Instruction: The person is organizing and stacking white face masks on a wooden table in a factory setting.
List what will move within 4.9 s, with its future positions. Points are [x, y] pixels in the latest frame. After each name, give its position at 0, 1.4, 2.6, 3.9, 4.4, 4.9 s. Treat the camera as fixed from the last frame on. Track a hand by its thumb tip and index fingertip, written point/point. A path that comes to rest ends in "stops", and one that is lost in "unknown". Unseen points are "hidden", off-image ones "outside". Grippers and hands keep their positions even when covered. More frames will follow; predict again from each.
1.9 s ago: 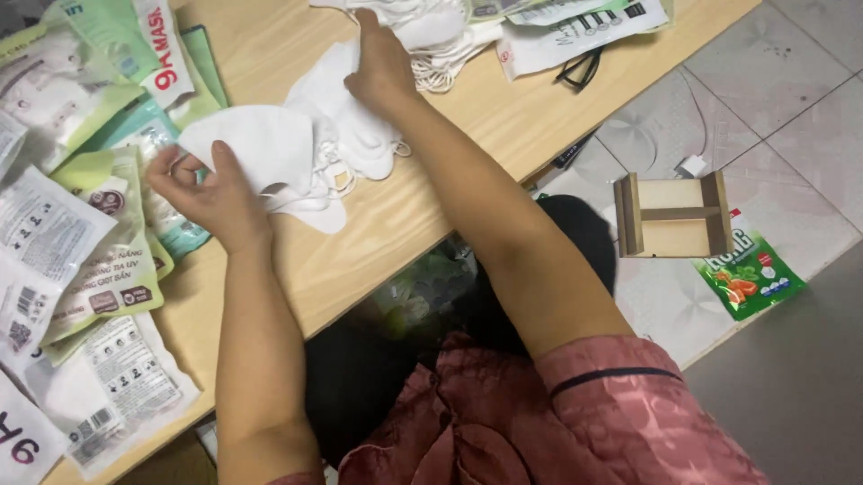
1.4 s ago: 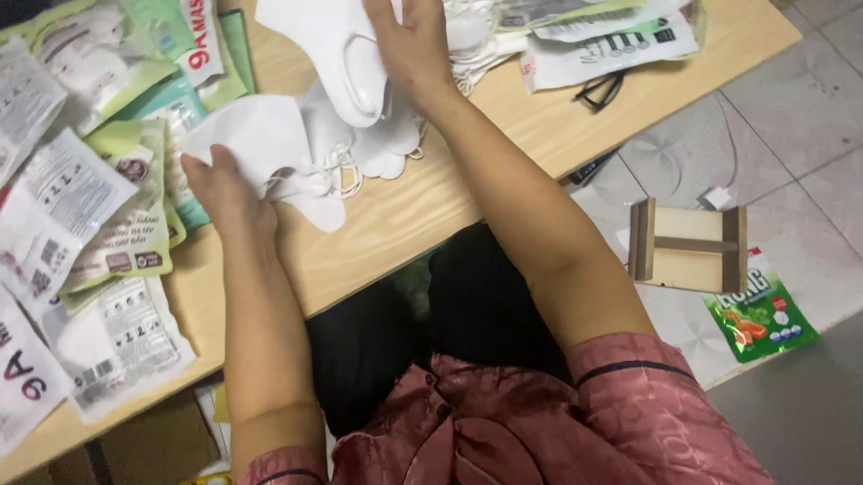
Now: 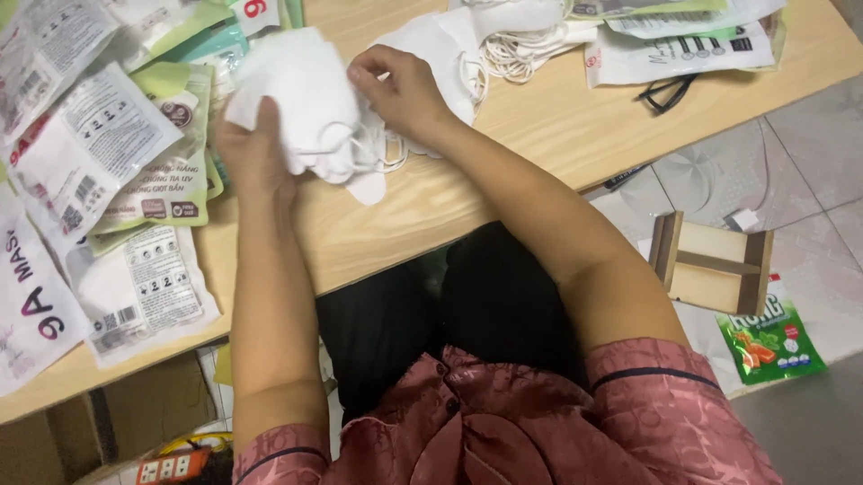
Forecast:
stack of white face masks: [299, 101] [323, 110] [259, 85] [333, 97] [331, 101] [335, 118]
white face mask: [434, 57] [348, 36] hidden hidden hidden hidden
white face mask: hidden hidden [435, 53] [435, 53] [421, 60] [359, 56]
left hand: [269, 98]/[252, 75] [280, 95]/[285, 90] [240, 96]/[223, 75] [296, 94]/[285, 78] [300, 106]/[290, 85] [281, 78]/[304, 75]
right hand: [352, 71]/[356, 78] [399, 26]/[399, 37] [378, 112]/[373, 107] [365, 65]/[373, 65] [445, 53]/[458, 33] [393, 36]/[407, 35]

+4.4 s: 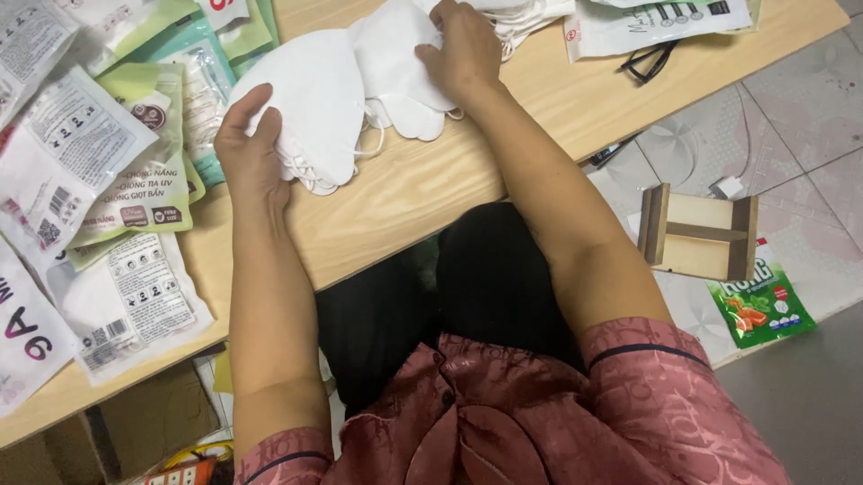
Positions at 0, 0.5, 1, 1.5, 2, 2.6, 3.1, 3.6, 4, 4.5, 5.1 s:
stack of white face masks: [307, 105] [313, 122] [303, 108] [325, 121] [343, 130] [347, 136] [345, 140] [257, 98] [333, 108] [343, 108] [317, 109]
white face mask: [398, 57] [333, 57] hidden hidden hidden hidden hidden hidden hidden hidden hidden
small bunch of white face masks: hidden hidden [398, 67] [412, 38] [375, 54] [385, 69] [378, 70] [397, 61] [407, 46] [419, 29] [400, 53]
left hand: [276, 112]/[263, 91] [253, 85]/[277, 80] [266, 113]/[257, 100] [287, 119]/[288, 94] [329, 83]/[323, 78] [333, 84]/[335, 102] [307, 78]/[318, 95] [249, 90]/[238, 47] [293, 103]/[293, 86] [316, 86]/[315, 83] [282, 95]/[274, 89]
right hand: [421, 48]/[434, 26] [367, 34]/[381, 32] [401, 63]/[425, 31] outside [404, 28]/[406, 17] [418, 19]/[420, 12] [417, 13]/[419, 21] [408, 57]/[431, 21] [429, 38]/[430, 31] [367, 76]/[366, 65] [432, 63]/[426, 69]

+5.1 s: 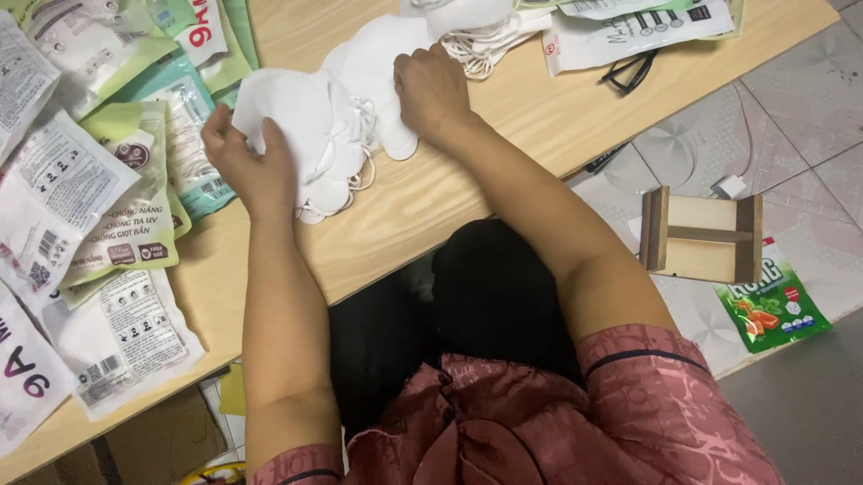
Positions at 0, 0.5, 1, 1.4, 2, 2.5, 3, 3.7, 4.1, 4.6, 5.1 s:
stack of white face masks: [297, 135] [295, 137] [304, 136] [300, 136] [310, 132] [313, 153] [309, 125] [313, 152] [322, 122] [327, 135] [328, 134]
small bunch of white face masks: [378, 74] [381, 81] [385, 80] [379, 74] [373, 69] [345, 92] [384, 56] [354, 79] [387, 48] [368, 66] [331, 94]
left hand: [260, 124]/[253, 118] [264, 139]/[186, 96] [274, 137]/[286, 114] [274, 137]/[284, 115] [283, 113]/[288, 104] [279, 112]/[293, 111] [269, 116]/[274, 146] [293, 112]/[294, 136] [286, 123]/[252, 99] [295, 121]/[261, 81] [301, 119]/[258, 87]
right hand: [411, 82]/[405, 88] [411, 67]/[423, 21] [397, 77]/[431, 36] [400, 61]/[407, 31] [411, 27]/[418, 22] [382, 62]/[391, 63] [433, 13]/[442, 28] [390, 46]/[397, 52] [422, 12]/[433, 25] [402, 31]/[401, 23] [374, 69]/[376, 68]

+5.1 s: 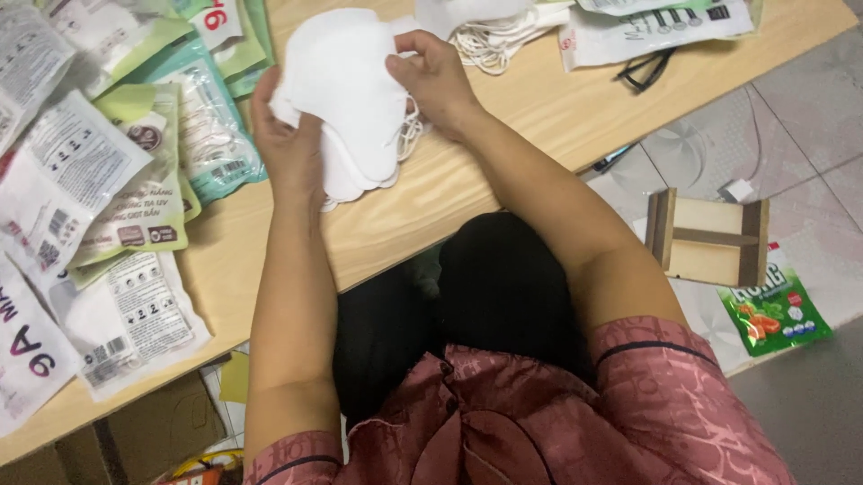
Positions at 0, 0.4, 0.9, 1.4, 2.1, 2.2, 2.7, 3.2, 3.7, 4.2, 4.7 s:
stack of white face masks: [340, 121] [339, 121] [319, 99] [310, 109] [300, 99] [306, 103] [331, 113] [327, 113] [334, 112] [274, 97] [310, 117]
small bunch of white face masks: [344, 81] [354, 58] hidden hidden hidden hidden hidden hidden hidden hidden hidden
white face mask: hidden hidden [395, 64] [393, 23] hidden hidden hidden hidden hidden hidden hidden
white face mask: hidden hidden hidden hidden [407, 60] [404, 60] [406, 55] [392, 33] hidden hidden hidden
left hand: [313, 105]/[272, 71] [296, 97]/[284, 75] [291, 104]/[250, 78] [286, 115]/[276, 93] [268, 104]/[229, 83] [276, 102]/[216, 77] [299, 110]/[294, 90] [296, 113]/[293, 93] [298, 94]/[296, 86] [229, 103]/[232, 74] [272, 111]/[266, 115]
right hand: [388, 57]/[390, 56] [403, 34]/[407, 33] [407, 68]/[427, 54] [425, 20]/outside [425, 20]/[440, 9] [408, 55]/[441, 14] [424, 59]/[442, 7] [421, 25]/outside [372, 58]/[368, 31] [317, 108]/[339, 73] [424, 43]/[440, 2]

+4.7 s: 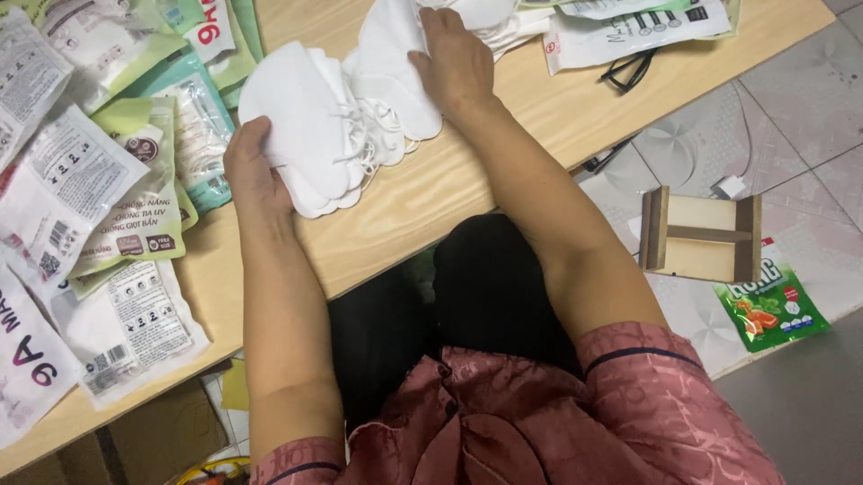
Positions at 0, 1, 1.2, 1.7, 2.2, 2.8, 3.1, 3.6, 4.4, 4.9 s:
stack of white face masks: [303, 128] [319, 143] [322, 151] [332, 157] [323, 158] [298, 137] [316, 152] [291, 110] [341, 153] [310, 118]
small bunch of white face masks: [398, 67] [332, 64] [330, 77] [347, 96] [331, 103] [334, 65] [335, 86] [389, 77] [360, 71] [391, 79]
left hand: [266, 123]/[260, 127] [259, 103]/[278, 87] [277, 104]/[271, 84] [293, 113]/[287, 90] [289, 110]/[270, 85] [255, 133]/[248, 108] [263, 117]/[266, 95] [265, 113]/[237, 91] [290, 96]/[305, 96] [257, 121]/[252, 135]
right hand: [414, 53]/[428, 13] [384, 50]/[384, 53] [375, 62]/[378, 64] [377, 55]/[381, 61] [362, 73]/[366, 69] [384, 41]/[388, 40] [378, 54]/[384, 58] [404, 54]/[418, 29] [384, 40]/[389, 34] [393, 70]/[420, 26]

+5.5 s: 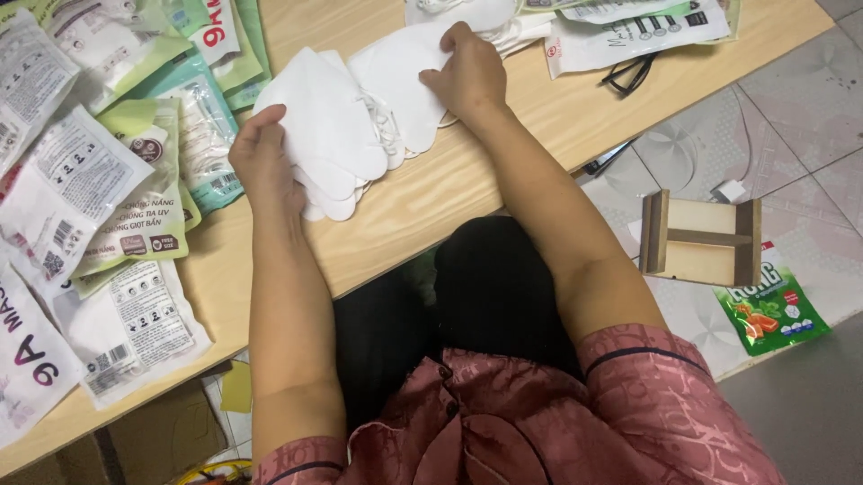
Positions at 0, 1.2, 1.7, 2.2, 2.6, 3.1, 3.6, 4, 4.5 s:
stack of white face masks: [321, 128] [317, 120] [298, 111] [307, 124] [331, 119] [322, 118] [339, 123] [290, 109] [296, 112]
small bunch of white face masks: [405, 81] [388, 82] [386, 76] [396, 51] [422, 53] [386, 80] [417, 62] [381, 92] [381, 92]
left hand: [277, 134]/[280, 110] [279, 112]/[268, 104] [261, 113]/[241, 93] [268, 123]/[262, 105] [293, 111]/[284, 103] [288, 122]/[280, 105] [289, 102]/[296, 113] [250, 110]/[233, 90] [259, 115]/[244, 97]
right hand: [423, 76]/[448, 51] [400, 46]/[398, 48] [414, 86]/[417, 71] [421, 33]/[424, 27] [377, 84]/[372, 84] [426, 82]/[423, 82] [362, 96]/[362, 98] [401, 94]/[417, 75] [398, 93]/[405, 80]

